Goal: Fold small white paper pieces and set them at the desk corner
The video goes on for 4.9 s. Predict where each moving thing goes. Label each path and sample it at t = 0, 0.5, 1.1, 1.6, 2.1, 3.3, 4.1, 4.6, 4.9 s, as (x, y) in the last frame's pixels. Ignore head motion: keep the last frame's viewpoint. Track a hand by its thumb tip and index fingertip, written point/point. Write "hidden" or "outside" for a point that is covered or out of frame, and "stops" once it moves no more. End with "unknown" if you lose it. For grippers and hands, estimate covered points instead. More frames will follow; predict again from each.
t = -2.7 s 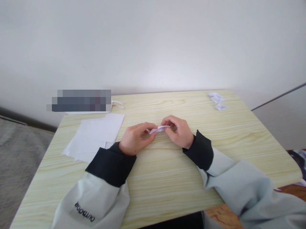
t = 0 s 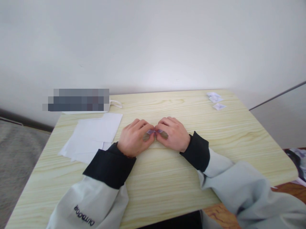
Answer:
small folded white paper piece: (153, 132) (154, 131) (154, 131) (156, 127) (154, 125) (153, 124) (153, 126) (152, 126) (155, 123)
left hand: (154, 132)/(153, 131) (154, 133)/(152, 131) (153, 133)/(153, 131) (149, 129)/(152, 128) (149, 128)/(150, 127) (147, 126)/(148, 124) (144, 126)/(148, 127) (148, 126)/(147, 125) (146, 126)/(147, 123)
right hand: (156, 133)/(155, 132) (156, 133)/(155, 131) (156, 133)/(155, 131) (159, 131)/(157, 127) (162, 125)/(158, 124) (161, 124)/(158, 124) (159, 125)/(158, 126) (160, 124)/(158, 125) (164, 121)/(161, 121)

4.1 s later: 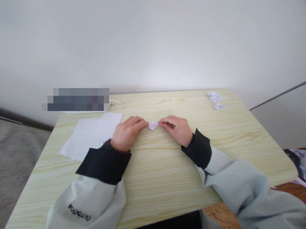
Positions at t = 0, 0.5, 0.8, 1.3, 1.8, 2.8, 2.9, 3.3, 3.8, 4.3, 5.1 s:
small folded white paper piece: (153, 125) (153, 125) (155, 123) (212, 113) (222, 112) stops
white paper sheet: (110, 126) (110, 126) (110, 126) (110, 126) (110, 126) (110, 126) (107, 121) (118, 121) (128, 122) (133, 124) (150, 126)
left hand: (144, 126)/(148, 126) (148, 126)/(147, 125) (146, 125)/(147, 123) (150, 127)/(152, 126) (151, 127)/(153, 126) (136, 124)/(132, 114) (129, 124)/(123, 114) (131, 123)/(133, 121) (136, 124)/(125, 117) (134, 121)/(131, 112) (139, 115)/(143, 122)
right hand: (159, 125)/(158, 126) (160, 124)/(158, 125) (164, 121)/(161, 121) (219, 114)/(218, 113) (231, 113)/(231, 111) (163, 121)/(160, 119) (160, 120)/(157, 118) (158, 120)/(155, 120) (158, 121)/(155, 122) (156, 122)/(154, 120) (161, 121)/(155, 119)

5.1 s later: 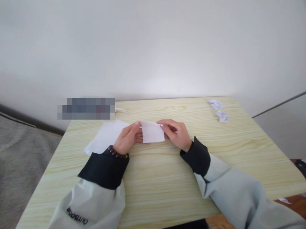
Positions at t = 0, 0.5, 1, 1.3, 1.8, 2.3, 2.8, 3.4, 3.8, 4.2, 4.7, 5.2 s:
white paper sheet: (153, 132) (151, 131) (151, 132) (151, 133) (151, 133) (151, 134) (151, 134) (150, 135) (151, 137) (151, 139) stops
left hand: (142, 121)/(146, 127) (149, 129)/(147, 126) (150, 128)/(148, 128) (150, 129)/(148, 129) (150, 130)/(148, 128) (150, 130)/(149, 128) (151, 131)/(149, 128) (151, 130)/(149, 129) (152, 131)/(150, 132) (153, 133)/(151, 134) (149, 132)/(148, 133) (152, 134)/(151, 136)
right hand: (163, 127)/(157, 125) (161, 129)/(156, 123) (159, 130)/(155, 125) (159, 130)/(156, 125) (159, 131)/(156, 126) (159, 130)/(156, 124) (160, 131)/(155, 125) (159, 132)/(155, 126) (157, 133)/(154, 130) (156, 134)/(155, 136) (160, 133)/(160, 137) (156, 136)/(155, 138)

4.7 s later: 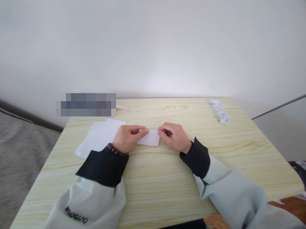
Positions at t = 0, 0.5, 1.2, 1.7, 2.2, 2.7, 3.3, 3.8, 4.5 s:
white paper sheet: (149, 137) (152, 140) (162, 135) (154, 139) (153, 137) stops
right hand: (160, 132)/(160, 136) (155, 134)/(155, 136) (165, 129)/(165, 133) (161, 133)/(161, 136) (159, 133)/(160, 132) (158, 130)/(156, 131) (158, 131)/(156, 131) (160, 134)/(152, 133) (161, 135)/(152, 133)

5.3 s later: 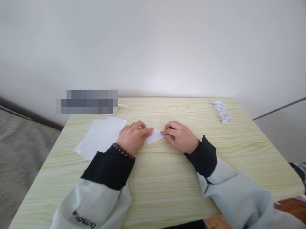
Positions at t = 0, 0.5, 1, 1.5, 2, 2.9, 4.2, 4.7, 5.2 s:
white paper sheet: (154, 137) (151, 139) (151, 139) (152, 139) (153, 139) (158, 141) (157, 141) (159, 140) (157, 130)
left hand: (150, 133)/(153, 130) (152, 132)/(148, 131) (153, 134)/(150, 131) (155, 132)/(156, 134) (154, 134)/(156, 135) (153, 134)/(156, 136) (151, 133)/(153, 137) (149, 134)/(156, 136) (151, 130)/(155, 129)
right hand: (165, 134)/(161, 136) (159, 133)/(157, 131) (158, 133)/(157, 132) (159, 135)/(157, 135) (160, 137)/(157, 138) (162, 137)/(161, 140) (164, 133)/(165, 139) (165, 130)/(168, 137) (166, 128)/(164, 121)

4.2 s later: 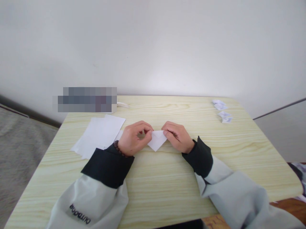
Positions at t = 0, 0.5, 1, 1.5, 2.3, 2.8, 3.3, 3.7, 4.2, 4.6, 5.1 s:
white paper sheet: (156, 139) (158, 139) (157, 129) (155, 124) stops
left hand: (151, 132)/(152, 136) (149, 132)/(156, 135) (150, 129)/(154, 128) (152, 131)/(153, 131) (152, 131)/(155, 129) (151, 133)/(155, 130) (151, 133)/(155, 130) (153, 134)/(156, 131) (151, 134)/(156, 131) (153, 135)/(157, 132) (153, 135)/(159, 130)
right hand: (164, 132)/(164, 138) (165, 129)/(168, 136) (166, 126)/(164, 120) (160, 130)/(158, 130) (161, 129)/(159, 129) (160, 132)/(157, 131) (160, 128)/(160, 129) (161, 125)/(161, 127) (160, 126)/(162, 128) (160, 124)/(163, 126) (159, 123)/(164, 126)

